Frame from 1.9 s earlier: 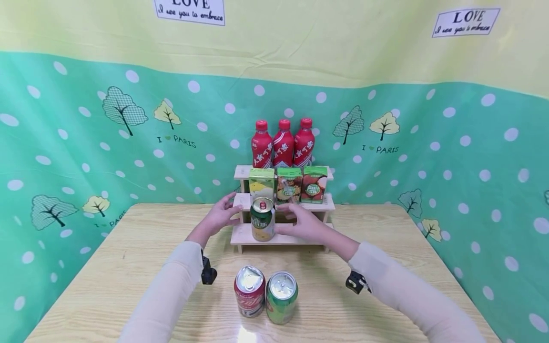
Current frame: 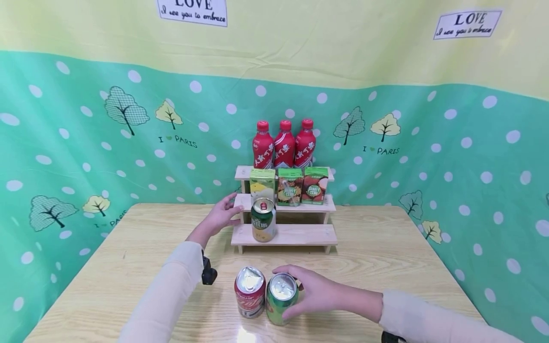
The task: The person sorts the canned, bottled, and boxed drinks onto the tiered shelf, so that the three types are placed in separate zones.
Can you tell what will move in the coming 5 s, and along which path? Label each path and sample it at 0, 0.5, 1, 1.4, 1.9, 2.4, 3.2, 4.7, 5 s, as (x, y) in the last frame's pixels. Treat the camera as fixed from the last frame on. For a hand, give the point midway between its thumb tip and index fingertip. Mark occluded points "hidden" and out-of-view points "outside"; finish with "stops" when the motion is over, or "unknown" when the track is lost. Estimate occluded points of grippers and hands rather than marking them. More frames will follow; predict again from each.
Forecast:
light green drink can: (281, 299) (281, 299) (289, 292) (295, 279) (303, 255) (301, 234) (291, 221) stops
right hand: (274, 295) (271, 295) (279, 290) (287, 277) (296, 251) (293, 228) (284, 213) stops

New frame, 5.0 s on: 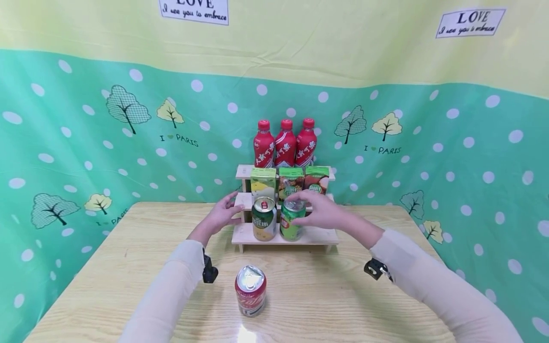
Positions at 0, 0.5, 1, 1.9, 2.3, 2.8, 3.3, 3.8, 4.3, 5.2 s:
red soda can: (250, 291) (250, 291) (250, 291) (250, 291) (250, 289) (248, 289) (255, 286) (265, 278) (278, 265) (304, 249)
right hand: (285, 213) (276, 230) (265, 254) (251, 286) (244, 287) (239, 285) (246, 282) (257, 273) (271, 260) (299, 243)

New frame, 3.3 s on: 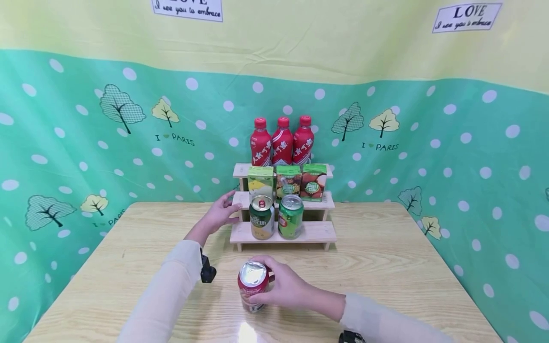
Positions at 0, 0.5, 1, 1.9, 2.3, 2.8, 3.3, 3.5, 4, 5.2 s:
red soda can: (253, 286) (263, 277) (276, 264) (302, 248) (312, 240) (321, 231) (325, 221) (325, 219) (322, 217) (317, 216)
right hand: (244, 281) (254, 273) (269, 259) (297, 241) (308, 233) (318, 224) (324, 213) (324, 209) (321, 208) (317, 207)

